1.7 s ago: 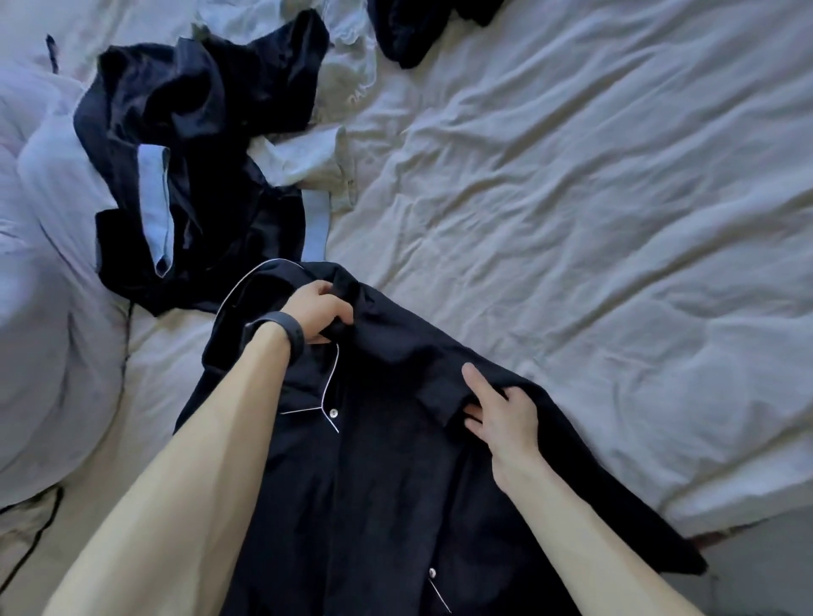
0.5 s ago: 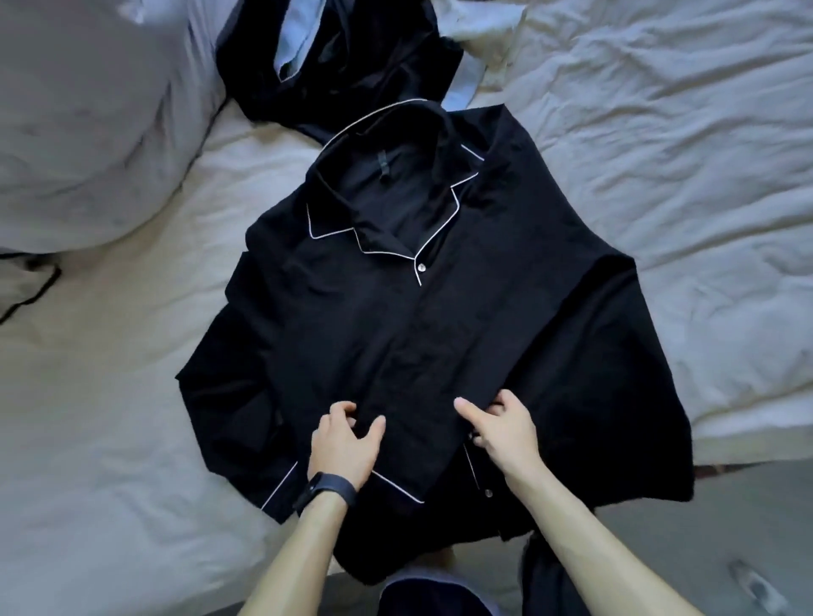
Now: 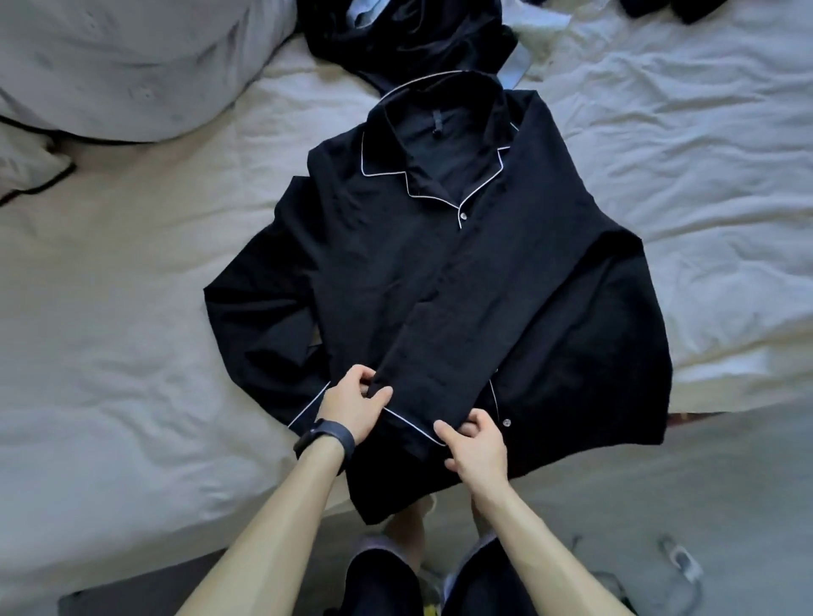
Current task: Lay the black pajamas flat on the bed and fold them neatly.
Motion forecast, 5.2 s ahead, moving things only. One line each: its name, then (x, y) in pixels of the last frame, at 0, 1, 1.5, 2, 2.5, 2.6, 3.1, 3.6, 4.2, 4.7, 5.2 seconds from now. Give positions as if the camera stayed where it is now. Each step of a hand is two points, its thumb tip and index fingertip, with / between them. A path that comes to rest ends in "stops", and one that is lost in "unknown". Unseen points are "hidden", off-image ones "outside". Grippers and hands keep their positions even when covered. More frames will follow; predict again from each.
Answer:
black pajama shirt with white piping: (457, 298) (473, 283) (390, 302) (338, 298) (236, 286) (246, 285) (237, 295) (493, 306) (499, 310) (488, 300) (456, 288)
left hand: (388, 386)/(375, 375) (299, 397)/(266, 406) outside (4, 385)/outside outside outside (78, 305)/(54, 273) (428, 358)/(414, 309) (381, 360)/(350, 336) (360, 312)/(356, 279) (307, 306)/(314, 289)
right hand: (435, 423)/(450, 423) (366, 353)/(377, 312) (342, 335)/(354, 291) (161, 306)/(155, 276) (54, 267)/(49, 247) (76, 271)/(67, 246) (30, 224)/(77, 255) (628, 375)/(624, 369) (638, 396)/(655, 396) (486, 283)/(499, 255) (359, 179)/(369, 187)

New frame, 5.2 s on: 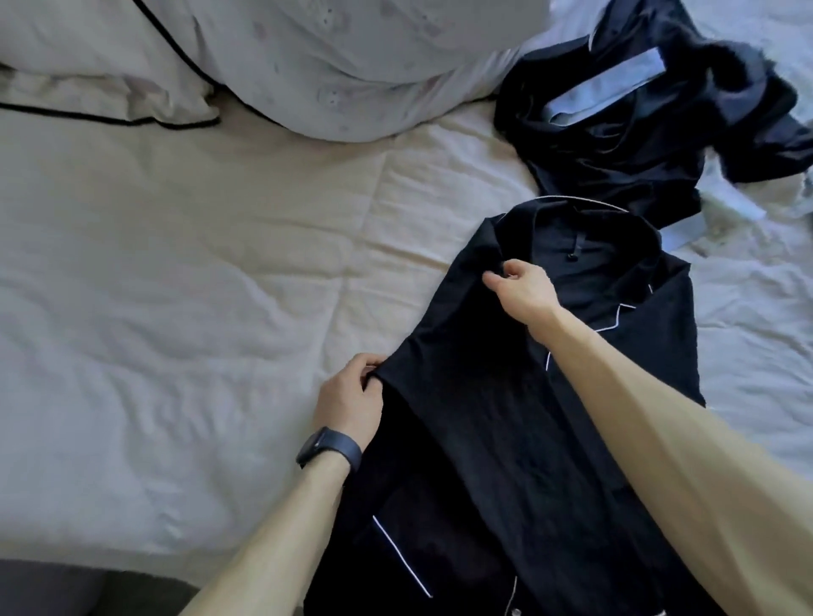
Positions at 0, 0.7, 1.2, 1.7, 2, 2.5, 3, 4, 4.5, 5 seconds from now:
black pajama shirt with white piping: (540, 445) (523, 413) (542, 429) (544, 431) (535, 434) (538, 442) (557, 528) outside (628, 573) (562, 434)
left hand: (369, 373)/(385, 359) (363, 335)/(356, 365) (414, 272)/(399, 275) (495, 405)/(506, 356) (474, 444)/(483, 388) (359, 600)/(327, 584) outside outside (383, 407)/(376, 399) (544, 288)/(526, 267)
right hand: (486, 272)/(492, 284) (438, 221)/(441, 214) (548, 464)/(580, 436) (559, 505)/(595, 466) (554, 519)/(585, 478) outside outside outside outside (633, 317)/(644, 302)

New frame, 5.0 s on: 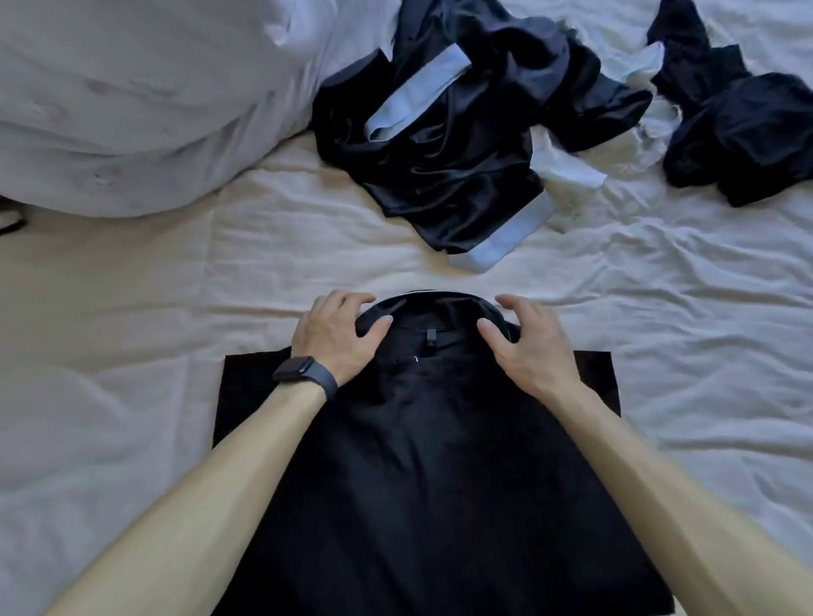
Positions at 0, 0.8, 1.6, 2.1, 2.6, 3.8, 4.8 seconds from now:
black pajama shirt with white piping: (432, 464) (439, 450) (437, 457) (437, 469) (445, 448) (423, 435) (423, 435)
left hand: (386, 314)/(371, 295) (398, 288)/(399, 291) (360, 312)/(357, 316) (240, 376)/(212, 377) (205, 328)/(196, 333) (388, 364)/(382, 321) (474, 512)/(458, 457)
right hand: (483, 321)/(498, 300) (487, 288)/(480, 292) (507, 307)/(498, 319) (604, 360)/(632, 365) (641, 325)/(636, 328) (439, 362)/(451, 321) (583, 498)/(586, 450)

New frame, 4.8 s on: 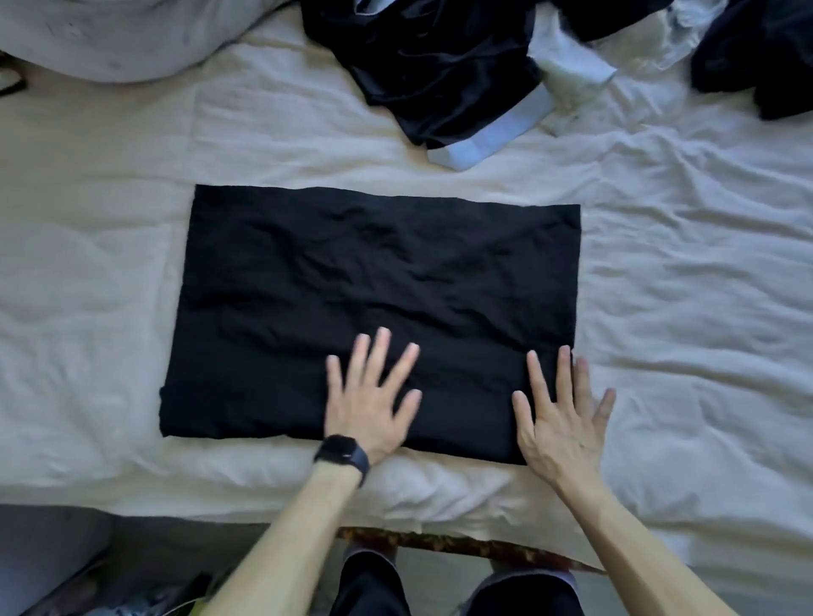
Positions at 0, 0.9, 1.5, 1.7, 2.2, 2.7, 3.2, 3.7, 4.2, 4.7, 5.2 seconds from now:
black pajama shirt with white piping: (377, 320) (442, 335) (403, 326) (386, 323) (269, 328) (233, 323) (239, 311) (269, 324) (262, 384) (267, 541) (264, 465)
left hand: (413, 393)/(407, 346) (521, 395)/(510, 381) (469, 399)/(462, 386) (435, 390)/(433, 380) (165, 412)/(181, 404) (157, 415)/(162, 410) (171, 398)/(166, 403) (176, 404)/(189, 412) (179, 470)/(190, 485) outside (177, 422)/(182, 428)
right hand: (521, 398)/(536, 358) (635, 371)/(631, 348) (541, 291)/(536, 280) (544, 283)/(538, 265) (252, 251)/(258, 224) (197, 214)/(221, 217) (258, 300)/(286, 288) (322, 415)/(336, 430) (342, 476)/(347, 485) outside (352, 425)/(367, 430)

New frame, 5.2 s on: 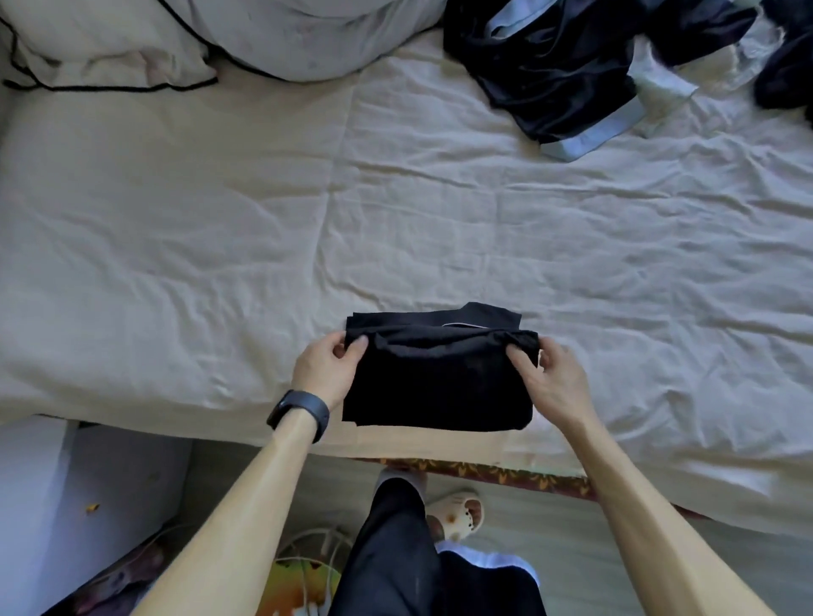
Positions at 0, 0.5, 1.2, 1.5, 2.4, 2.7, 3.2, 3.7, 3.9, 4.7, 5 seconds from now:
black pajama shirt with white piping: (438, 372) (428, 353) (428, 356) (428, 356) (433, 359) (438, 358) outside hidden hidden hidden hidden
left hand: (362, 338)/(359, 347) (355, 299)/(348, 324) (399, 353)/(394, 314) (370, 338)/(355, 306) (366, 336)/(356, 336) (372, 324)/(365, 319) (642, 255)/(622, 229) unknown
right hand: (511, 342)/(516, 352) (508, 308)/(506, 327) (455, 344)/(473, 309) (465, 333)/(499, 304) (495, 342)/(504, 324) (505, 343)/(511, 323) outside unknown

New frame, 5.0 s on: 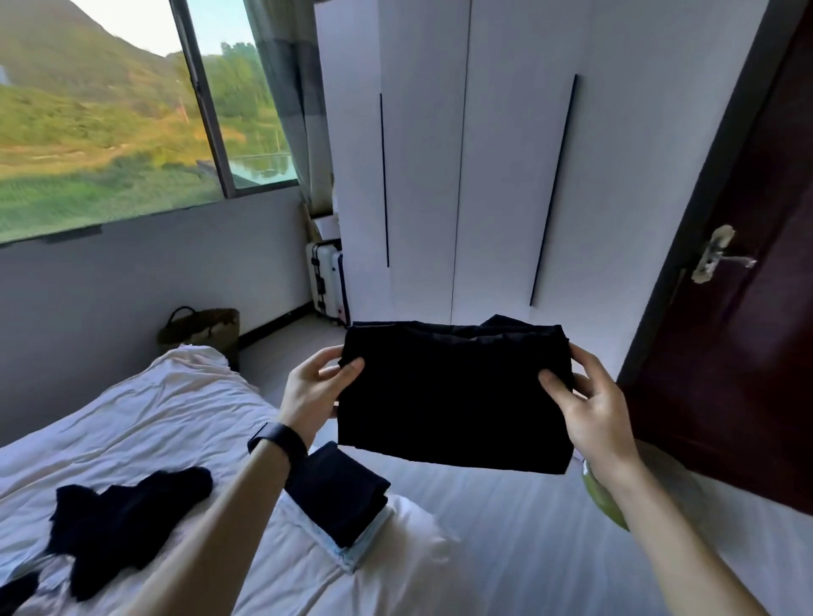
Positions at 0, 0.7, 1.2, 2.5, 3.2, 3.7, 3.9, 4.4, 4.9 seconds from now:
black pajama shirt with white piping: (455, 395) (471, 335) (433, 332) (299, 383) (269, 447) (271, 456) (269, 456) (272, 463) (272, 463)
left hand: (360, 364)/(361, 351) (417, 320)/(415, 317) (392, 339)/(389, 338) (302, 401)/(303, 403) (275, 466)/(280, 475) (279, 480)/(288, 489) (273, 471)/(280, 486) (270, 456)/(252, 472) (270, 459)/(252, 477)
right hand: (539, 370)/(553, 342) (512, 310)/(514, 293) (450, 301)/(447, 286) (275, 361)/(267, 363) (234, 428)/(227, 434) (225, 441)/(228, 443) (225, 442)/(222, 444) (252, 451)/(234, 463) (254, 455)/(232, 465)

